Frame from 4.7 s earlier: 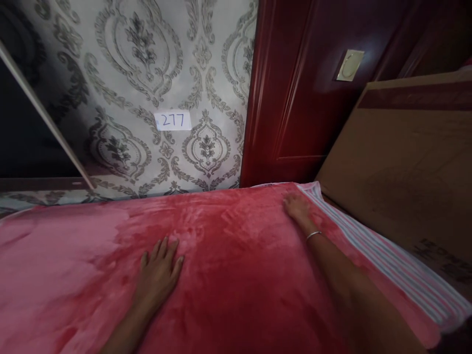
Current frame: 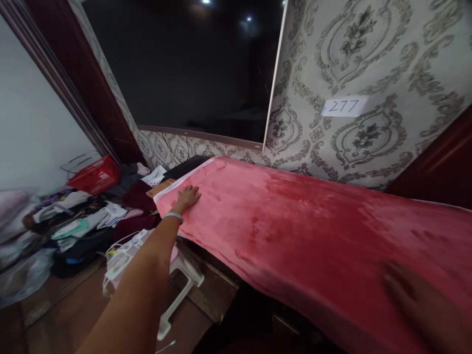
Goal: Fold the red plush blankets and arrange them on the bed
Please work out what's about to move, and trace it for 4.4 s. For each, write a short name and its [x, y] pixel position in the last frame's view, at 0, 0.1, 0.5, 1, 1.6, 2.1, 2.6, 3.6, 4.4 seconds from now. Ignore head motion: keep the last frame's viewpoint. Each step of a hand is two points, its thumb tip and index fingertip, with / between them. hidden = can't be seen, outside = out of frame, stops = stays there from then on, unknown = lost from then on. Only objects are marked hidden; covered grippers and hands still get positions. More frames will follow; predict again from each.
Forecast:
red plush blanket: [324, 246] [324, 246] [324, 246] [317, 242] [314, 241] [311, 235] [309, 236] [311, 235] [314, 238]
left hand: [199, 194]/[198, 188] [195, 191]/[194, 186] [187, 182]/[187, 181] [188, 182]/[188, 176] [190, 183]/[192, 178] [189, 183]/[191, 180] [189, 183]/[192, 179] [190, 181]/[193, 178] [183, 172]/[185, 173]

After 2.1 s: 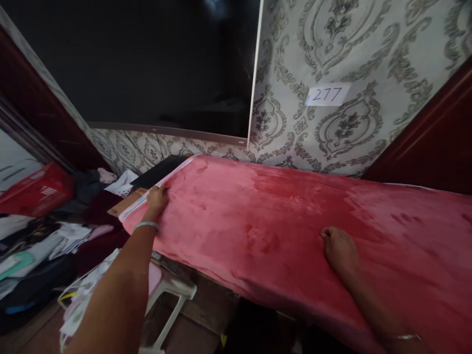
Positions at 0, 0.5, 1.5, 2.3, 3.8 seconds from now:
red plush blanket: [306, 234] [305, 236] [306, 234] [312, 240] [340, 258]
left hand: [165, 192]/[168, 188] [165, 193]/[169, 187] [166, 190]/[169, 186] [156, 180]/[159, 182] [123, 186]/[127, 182]
right hand: [322, 232]/[321, 239] [313, 231]/[314, 233] [319, 229]/[313, 230] [327, 229]/[322, 230] [362, 240]/[355, 239]

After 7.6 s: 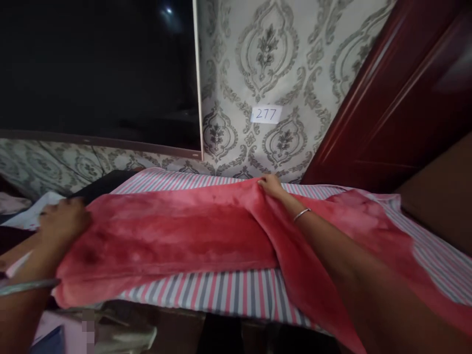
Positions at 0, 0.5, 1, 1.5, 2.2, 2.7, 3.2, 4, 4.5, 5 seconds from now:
red plush blanket: [251, 226] [247, 232] [251, 231] [259, 235] [282, 216] [301, 219] [275, 211] [247, 210] [271, 214] [278, 217]
right hand: [259, 181]/[257, 184] [285, 207]/[277, 200] [416, 248]/[420, 245] [435, 229]/[434, 240] outside unknown

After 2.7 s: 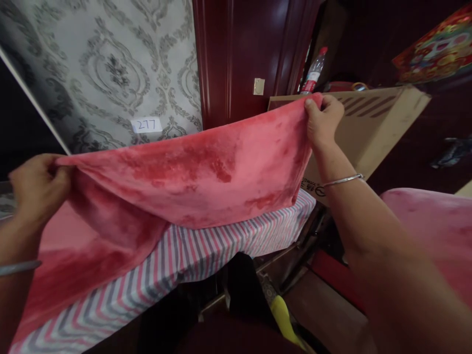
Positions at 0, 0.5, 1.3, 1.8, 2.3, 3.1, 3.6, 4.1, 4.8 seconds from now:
red plush blanket: [140, 197] [154, 202] [161, 216] [172, 208] [174, 208] [186, 207] [184, 211] stops
left hand: [69, 165]/[69, 160] [115, 162]/[107, 159] unknown
right hand: [308, 100]/[310, 109] [279, 141]/[280, 146] [253, 178]/[256, 175] [262, 192]/[266, 196] [270, 178]/[271, 177] [283, 183]/[282, 181] [290, 194]/[291, 196] [296, 199]/[297, 201] [296, 197]/[298, 197]

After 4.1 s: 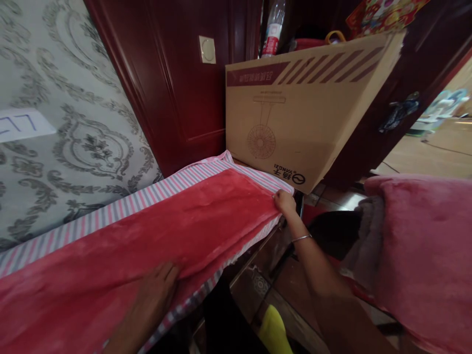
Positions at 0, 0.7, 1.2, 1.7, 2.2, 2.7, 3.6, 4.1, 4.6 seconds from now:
red plush blanket: [122, 265] [120, 269] [124, 266] [136, 259] [157, 246] [175, 225] [175, 231] [131, 262] [108, 298]
left hand: [169, 280]/[181, 273] [173, 286]/[183, 277] [183, 295]/[191, 282] [159, 223]/[162, 220] [204, 180]/[202, 187] [211, 156]/[210, 155] [216, 175]/[215, 167] [193, 283]/[203, 260] outside
right hand: [275, 196]/[275, 197] [274, 194]/[276, 193] [275, 199]/[277, 196] [253, 188]/[259, 189] [255, 191]/[260, 191] [258, 172]/[258, 173] [255, 176]/[257, 176] [253, 175]/[257, 180] unknown

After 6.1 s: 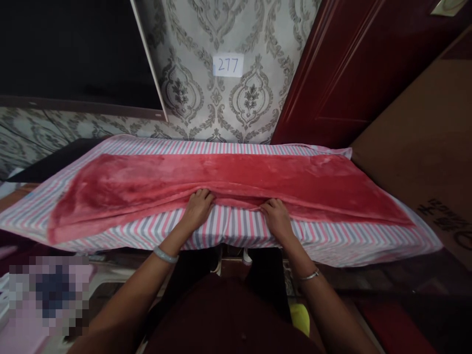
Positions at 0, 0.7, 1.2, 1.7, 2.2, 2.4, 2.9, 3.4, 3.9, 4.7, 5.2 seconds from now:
red plush blanket: [225, 182] [227, 184] [223, 188] [220, 187] [221, 187] [221, 187] [217, 188] [225, 179] [232, 175] [238, 175] [245, 176]
left hand: [211, 202]/[215, 200] [208, 217]/[214, 214] [203, 223]/[205, 225] [207, 206]/[207, 202] [198, 214]/[202, 216] [204, 216]/[208, 214] [203, 216]/[206, 215] [250, 215]/[252, 209] [268, 192]/[273, 184] [293, 207]/[300, 199] [314, 214]/[317, 215]
right hand: [262, 208]/[258, 210] [272, 215]/[267, 217] [272, 223]/[265, 222] [312, 219]/[306, 211] [317, 220]/[310, 216] [296, 217]/[291, 211] [294, 213]/[289, 212] [371, 219]/[366, 211] [403, 208]/[409, 209] [402, 207]/[403, 205] [399, 203]/[401, 205]

